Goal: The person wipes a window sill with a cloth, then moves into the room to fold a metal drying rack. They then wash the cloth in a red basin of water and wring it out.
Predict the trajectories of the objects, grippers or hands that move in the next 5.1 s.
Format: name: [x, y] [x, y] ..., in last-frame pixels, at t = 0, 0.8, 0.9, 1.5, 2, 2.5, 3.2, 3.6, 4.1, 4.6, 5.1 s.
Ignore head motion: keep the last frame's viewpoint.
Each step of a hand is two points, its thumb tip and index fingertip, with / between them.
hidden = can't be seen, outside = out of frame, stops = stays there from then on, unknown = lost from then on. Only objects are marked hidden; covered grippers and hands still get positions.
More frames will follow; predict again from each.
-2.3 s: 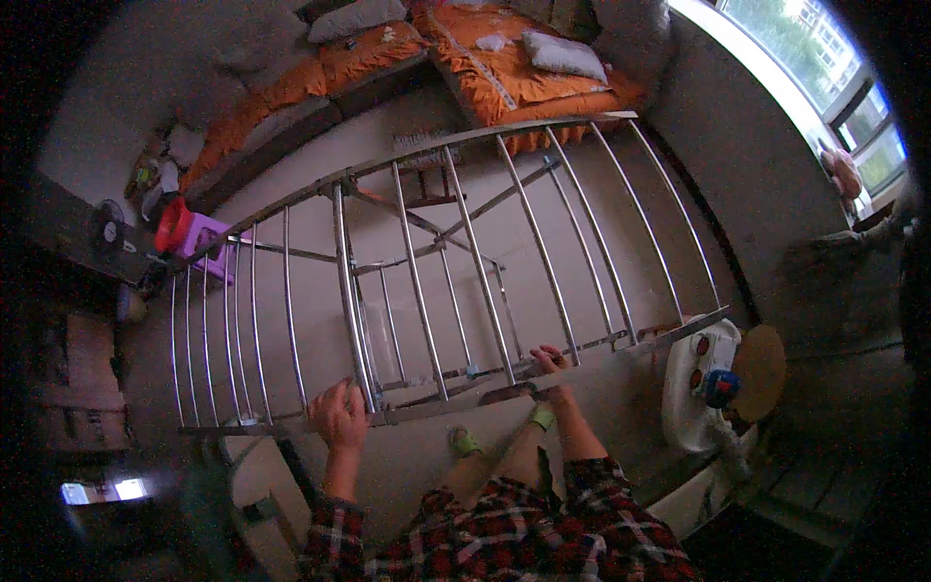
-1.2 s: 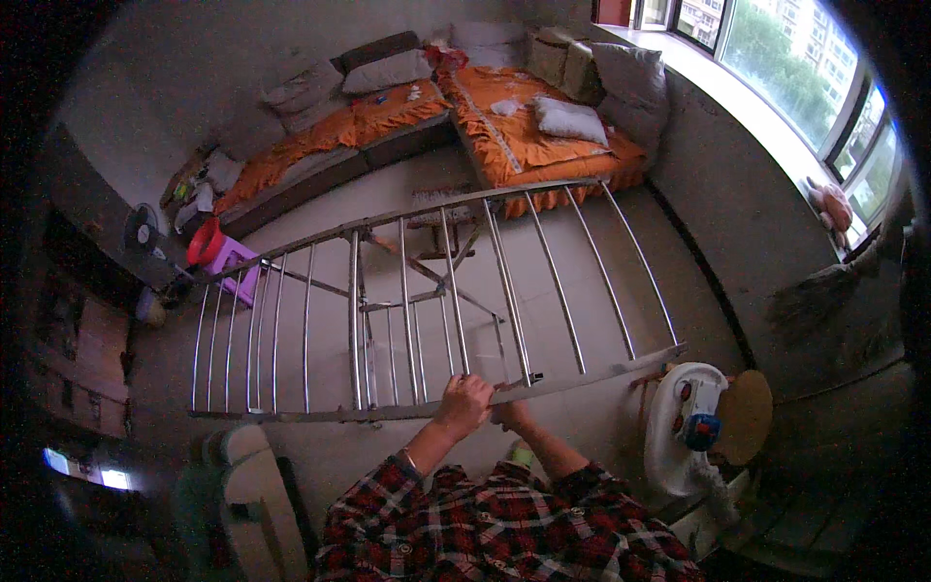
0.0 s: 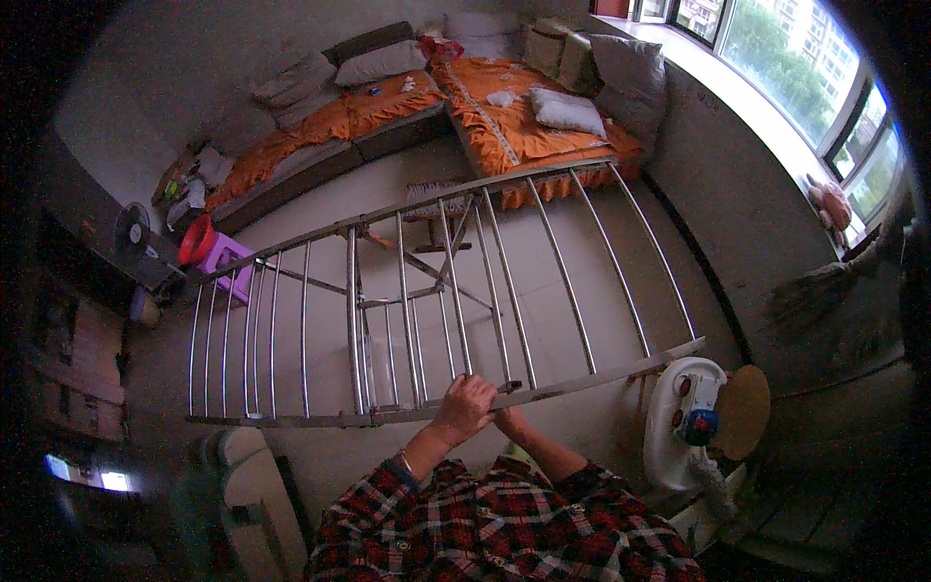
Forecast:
metal drying rack: [354, 320] [352, 325] [352, 325] [355, 323] [354, 318] [361, 316] [399, 312] [411, 298] [456, 268] [489, 247] [489, 247]
small grey cloth: hidden hidden hidden [501, 423] [518, 429] [517, 413] [541, 398] [519, 402] [532, 381] [379, 464] [200, 421]
left hand: [493, 414]/[492, 397] [494, 419]/[489, 385] [498, 414]/[484, 368] [503, 417]/[491, 367] [360, 395]/[323, 376] [347, 408]/[309, 394] [377, 438]/[347, 408] [358, 420]/[333, 384] [379, 389]/[359, 354] [338, 429]/[330, 396] [171, 424]/[181, 421]
right hand: [481, 405]/[485, 399] [479, 410]/[478, 400] [479, 411]/[479, 396] [487, 419]/[492, 398] [521, 405]/[522, 402] [531, 376]/[522, 378] [560, 362]/[550, 358] [535, 368]/[529, 361] [542, 348]/[537, 350] [381, 441]/[377, 448] [178, 394]/[176, 403]

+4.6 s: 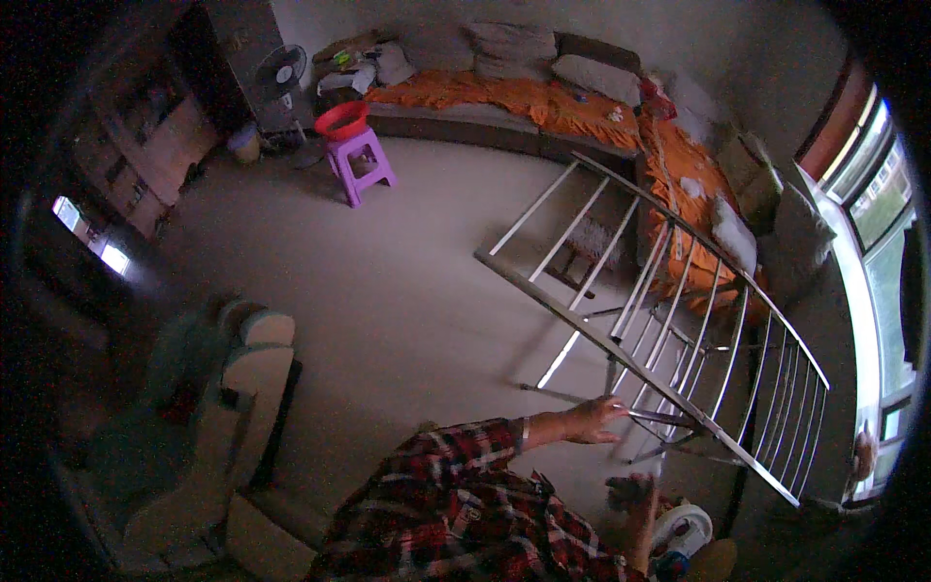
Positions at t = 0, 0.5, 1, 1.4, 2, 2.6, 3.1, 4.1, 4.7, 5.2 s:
small grey cloth: [623, 493] [412, 298] [355, 225] [354, 214] [351, 152] [356, 118] [348, 122] [357, 117] hidden hidden
left hand: [612, 442]/[629, 409] [377, 275]/[391, 281] [329, 198]/[335, 206] [341, 190]/[347, 196] [333, 142]/[337, 144] [344, 116]/[344, 118] [322, 119]/[323, 120] [340, 104]/[342, 104] [364, 85]/[365, 75] [364, 86]/[368, 76]
right hand: [656, 482]/[633, 480] [433, 254]/[404, 254] [368, 217]/[373, 205] [355, 200]/[352, 188] [353, 129]/[353, 138] [357, 101]/[355, 109] [346, 112]/[347, 115] [350, 166]/[353, 169] [316, 170]/[320, 171] [316, 146]/[321, 148]

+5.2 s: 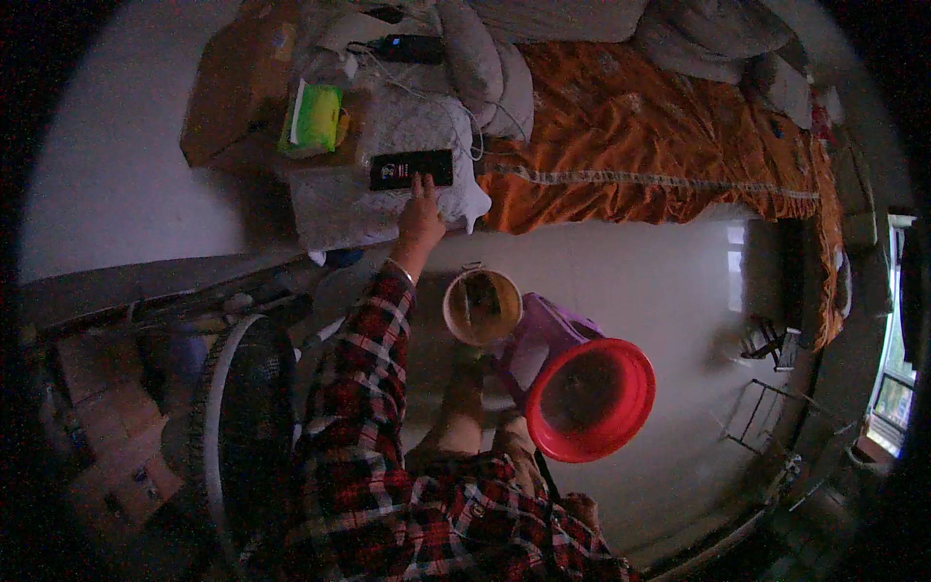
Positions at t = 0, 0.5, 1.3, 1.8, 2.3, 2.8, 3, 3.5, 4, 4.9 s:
small grey cloth: hidden hidden hidden hidden [522, 389] [541, 400] [546, 404] [538, 405] [535, 404] [541, 398]
left hand: [438, 213]/[425, 173] [492, 239]/[487, 200] [548, 388]/[555, 362] [506, 381]/[491, 361] [516, 363]/[513, 369] [535, 378]/[530, 384] [532, 383]/[530, 385] [515, 378]/[518, 381] [527, 396]/[527, 395] [523, 406]/[520, 402]
right hand: [564, 503]/[566, 493] [563, 493]/[564, 486] [576, 427]/[572, 425] [545, 397]/[557, 393] [510, 400]/[525, 387] [539, 402]/[542, 401] [552, 394]/[546, 395] [542, 415]/[545, 405] [542, 407]/[545, 400] [545, 401]/[536, 402]

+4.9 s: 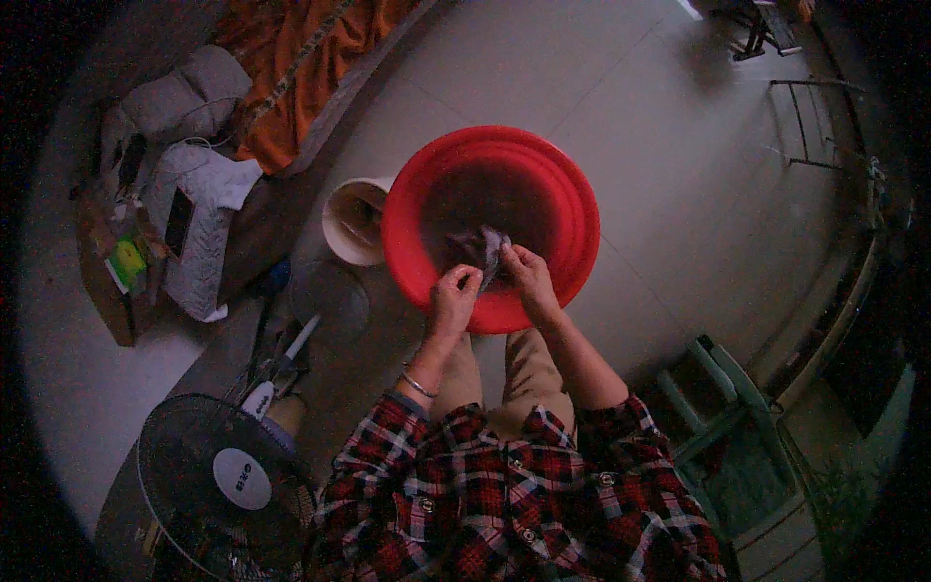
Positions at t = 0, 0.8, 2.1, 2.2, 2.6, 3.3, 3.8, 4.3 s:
small grey cloth: [482, 250] [498, 251] [496, 248] [485, 245] [489, 242] [479, 242] [480, 249] [497, 238]
left hand: [480, 274]/[475, 271] [469, 256]/[464, 259] [468, 220]/[463, 218] [461, 213]/[477, 216] [460, 207]/[484, 213] [447, 222]/[459, 226] [466, 217]/[486, 219] [442, 222]/[447, 222]
right hand: [503, 249]/[495, 256] [520, 251]/[513, 251] [514, 249]/[513, 222] [496, 267]/[493, 239] [476, 241]/[490, 233] [487, 233]/[494, 215] [475, 253]/[480, 244] [531, 205]/[540, 201]

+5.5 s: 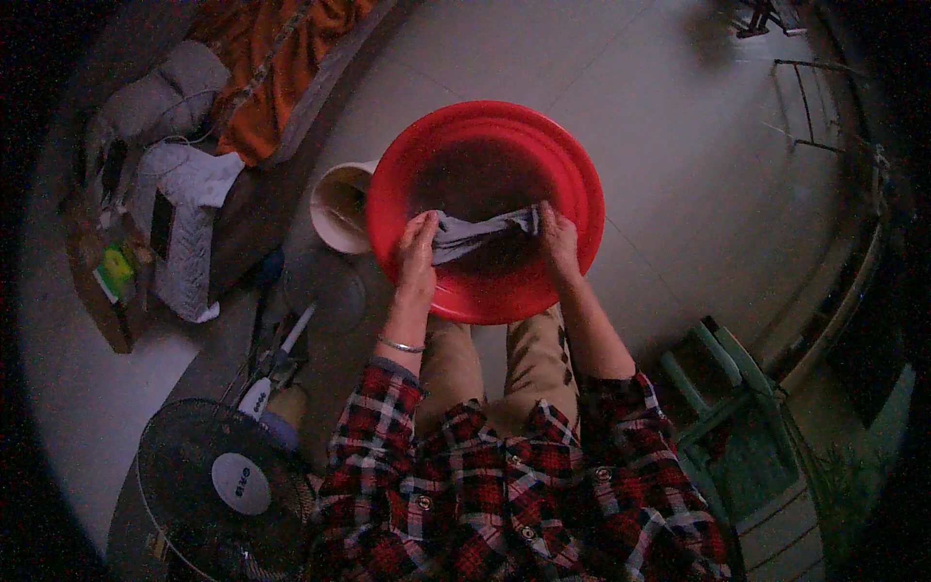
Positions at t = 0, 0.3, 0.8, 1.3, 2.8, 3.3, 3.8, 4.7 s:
small grey cloth: [483, 231] [488, 228] [467, 237] [455, 229] [462, 202] [478, 217] [459, 225] [450, 222]
left hand: [431, 214]/[431, 210] [423, 230]/[413, 220] [431, 223]/[430, 225] [437, 192]/[461, 205] [446, 195]/[464, 197] [444, 198]/[439, 200] [439, 197]/[466, 209] [430, 185]/[460, 192]
right hand: [541, 205]/[531, 217] [569, 201]/[552, 211] [495, 214]/[516, 183] [439, 253]/[455, 228] [462, 192]/[464, 195] [490, 225]/[508, 187] [449, 239]/[455, 212] [446, 270]/[446, 233]

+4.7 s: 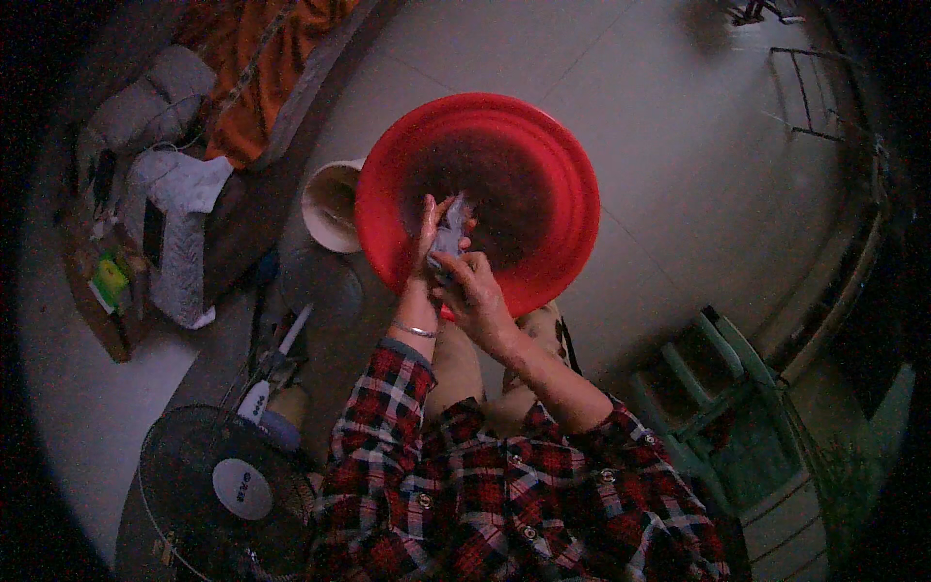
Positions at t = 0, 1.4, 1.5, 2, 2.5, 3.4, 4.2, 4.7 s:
small grey cloth: [449, 236] [456, 233] [456, 228] [469, 233] [447, 231] [434, 245] [468, 230] [440, 232]
left hand: [427, 195]/[459, 200] [426, 213]/[451, 215] [435, 212]/[460, 215] [430, 210]/[442, 213] [425, 193]/[450, 211] [407, 195]/[442, 199] [411, 203]/[426, 206] [421, 201]/[445, 213]
right hand: [446, 288]/[446, 251] [447, 238]/[461, 225] [453, 220]/[466, 223] [489, 228]/[497, 202] [426, 250]/[449, 230] [439, 293]/[440, 259] [492, 216]/[505, 190] [427, 260]/[442, 238]

